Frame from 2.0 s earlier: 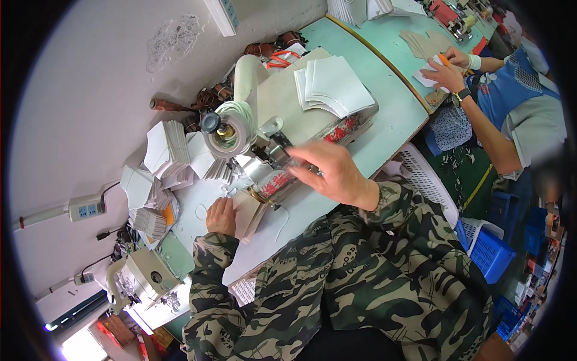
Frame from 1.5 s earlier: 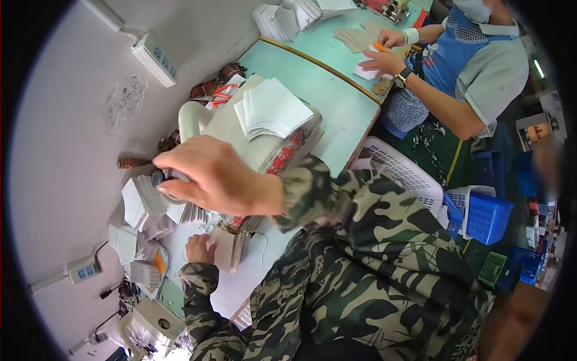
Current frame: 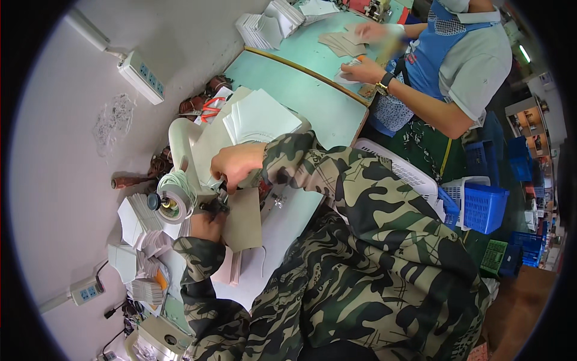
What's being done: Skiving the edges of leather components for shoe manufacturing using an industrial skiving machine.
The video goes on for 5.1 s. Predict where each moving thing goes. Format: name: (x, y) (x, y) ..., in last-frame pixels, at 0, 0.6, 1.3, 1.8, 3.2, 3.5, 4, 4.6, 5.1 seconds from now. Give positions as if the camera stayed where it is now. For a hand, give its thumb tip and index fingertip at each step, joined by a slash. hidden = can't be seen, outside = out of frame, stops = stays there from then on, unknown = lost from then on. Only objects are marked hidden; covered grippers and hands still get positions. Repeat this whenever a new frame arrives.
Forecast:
beige leather piece: (242, 217) (245, 208) (247, 206) (250, 199) (252, 122) stops
beige leather piece: hidden hidden hidden hidden (224, 262) (224, 262) (224, 262) (257, 229) (246, 220)
left hand: (222, 209)/(222, 205) (222, 211)/(221, 208) (220, 212)/(219, 209) (230, 227)/(244, 223) (216, 262)/(209, 253) (215, 257)/(209, 249) (214, 250)/(207, 242) (231, 231)/(222, 217) (221, 213)/(221, 214)
right hand: (234, 192)/(223, 177) (235, 184)/(228, 177) (229, 188)/(230, 182) (238, 173)/(239, 169) (259, 198)/(253, 187) (288, 142)/(287, 131) (272, 142)/(275, 139) (260, 212)/(264, 208) (242, 191)/(244, 188)

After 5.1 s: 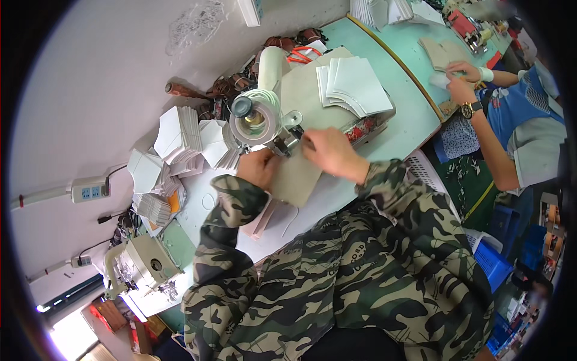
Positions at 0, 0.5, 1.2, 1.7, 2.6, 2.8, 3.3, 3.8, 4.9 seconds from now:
beige leather piece: (296, 176) (335, 88) (352, 83) (352, 83) (352, 83) (352, 83) (352, 83) (352, 83) hidden
beige leather piece: hidden hidden (253, 209) (253, 209) (253, 209) (253, 208) (273, 230) (290, 179) (345, 71)
left hand: (275, 159)/(273, 160) (250, 153)/(250, 158) (239, 150)/(246, 161) (237, 148)/(243, 159) (246, 209)/(241, 193) (246, 208)/(239, 195) (264, 216)/(263, 215) (279, 156)/(276, 158) (242, 198)/(235, 186)
right hand: (308, 146)/(310, 144) (356, 86)/(349, 80) (326, 178)/(332, 172) (325, 176)/(330, 167) (327, 171)/(332, 173) (328, 171)/(333, 172) (321, 185)/(328, 183) (310, 151)/(307, 138) (364, 112)/(360, 96)

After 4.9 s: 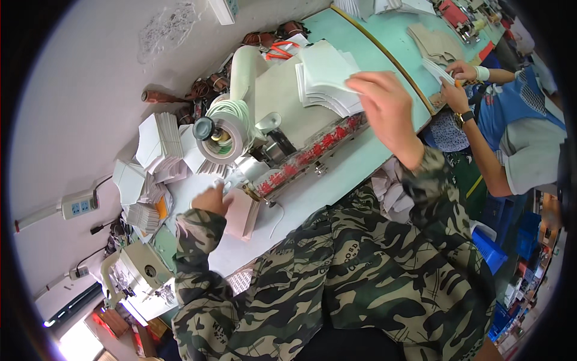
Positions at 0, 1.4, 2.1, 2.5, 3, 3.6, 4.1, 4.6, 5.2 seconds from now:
beige leather piece: (328, 67) (342, 82) hidden hidden hidden hidden hidden hidden hidden
beige leather piece: (238, 213) (272, 195) (342, 82) (342, 82) (342, 82) (342, 82) (342, 82) (342, 82) hidden
beige leather piece: hidden hidden (235, 209) (235, 209) (238, 211) (257, 206) (295, 172) (288, 177) (346, 81)
left hand: (229, 198)/(222, 187) (250, 174)/(250, 177) (233, 207)/(229, 200) (231, 197)/(230, 186) (236, 203)/(234, 193) (254, 177)/(253, 181) (260, 185)/(267, 192) (265, 161)/(258, 171) (230, 206)/(226, 197)
right hand: (348, 109)/(344, 92) (289, 185)/(292, 181) (314, 168)/(312, 154) (291, 223)/(287, 213) (289, 218)/(288, 209) (293, 194)/(297, 187) (304, 152)/(299, 142) (308, 176)/(306, 173) (300, 190)/(297, 175)

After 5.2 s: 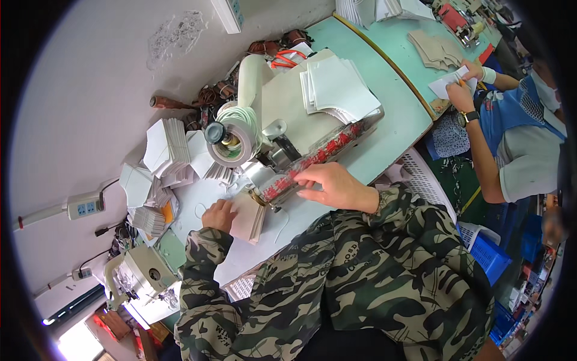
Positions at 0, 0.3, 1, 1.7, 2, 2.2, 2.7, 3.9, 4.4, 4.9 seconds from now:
beige leather piece: (243, 215) (258, 231) (301, 182) (342, 84) (344, 87) (344, 87) (344, 87) (344, 87) hidden hidden
beige leather piece: hidden hidden hidden (243, 215) (243, 215) (243, 216) (266, 198) (309, 159) (344, 88) (344, 88)
left hand: (235, 212)/(230, 203) (247, 213)/(249, 214) (267, 189)/(278, 193) (239, 176)/(234, 172) (237, 213)/(230, 204) (233, 211)/(228, 205) (258, 181)/(254, 185) (254, 160)/(256, 170) (236, 203)/(233, 201) (237, 211)/(232, 208)
right hand: (303, 194)/(301, 180) (302, 192)/(302, 181) (308, 156)/(308, 152) (343, 123)/(346, 110) (308, 163)/(307, 147) (299, 191)/(297, 176) (302, 176)/(303, 169) (335, 157)/(328, 145) (306, 180)/(304, 167) (248, 135)/(248, 105)

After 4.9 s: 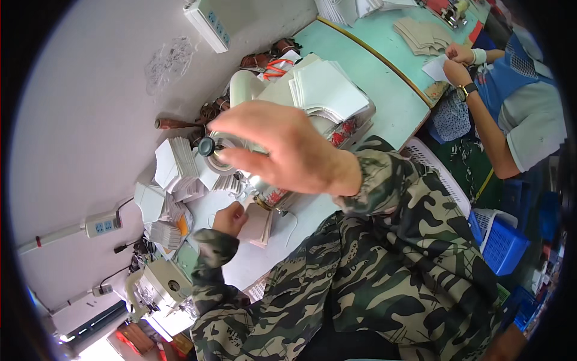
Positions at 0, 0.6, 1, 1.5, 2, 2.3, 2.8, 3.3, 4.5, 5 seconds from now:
beige leather piece: (254, 222) (281, 192) (300, 191) (305, 174) (337, 88) (337, 88) (337, 88) (337, 88) hidden hidden
beige leather piece: hidden hidden hidden hidden (253, 218) (266, 233) (273, 197) (290, 200) (337, 88) (337, 88)
beige leather piece: hidden hidden hidden hidden hidden hidden hidden hidden (260, 229) (302, 173)
left hand: (247, 217)/(242, 215) (269, 172)/(265, 180) (276, 198)/(285, 202) (264, 174)/(261, 183) (244, 210)/(238, 207) (250, 226)/(252, 230) (263, 176)/(264, 176) (269, 198)/(277, 204) (251, 216)/(254, 218) (272, 171)/(272, 175)
right hand: (239, 146)/(236, 119) (297, 163)/(291, 149) (303, 169)/(303, 164) (322, 172)/(317, 160) (306, 172)/(302, 158) (294, 213)/(290, 200) (298, 165)/(292, 148) (307, 185)/(313, 181) (314, 185)/(308, 172) (296, 147)/(287, 130)

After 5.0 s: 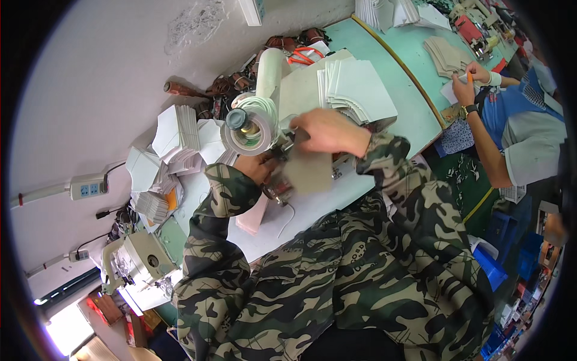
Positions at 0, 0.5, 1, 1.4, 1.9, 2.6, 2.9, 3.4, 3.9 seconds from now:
stack of skived leather pieces: (355, 91) (355, 91) (355, 91) (351, 87) (342, 99) (413, 111) (402, 133) (391, 138) (391, 138)
beige leather piece: (308, 168) (287, 197) (322, 140) (355, 88) hidden hidden hidden hidden hidden
left hand: (278, 161)/(276, 165) (266, 177)/(264, 182) (274, 169)/(272, 176) (365, 118)/(343, 99) (323, 104)/(310, 93) (280, 194)/(265, 175) (262, 211)/(242, 184) (252, 187)/(239, 171) (210, 188)/(215, 189)
right hand: (306, 140)/(300, 122) (303, 190)/(307, 192) (351, 148)/(346, 131) (360, 84)/(359, 82) (368, 104)/(380, 79) (423, 106)/(416, 101) (411, 131)/(414, 129) (310, 167)/(310, 152) (313, 163)/(311, 152)

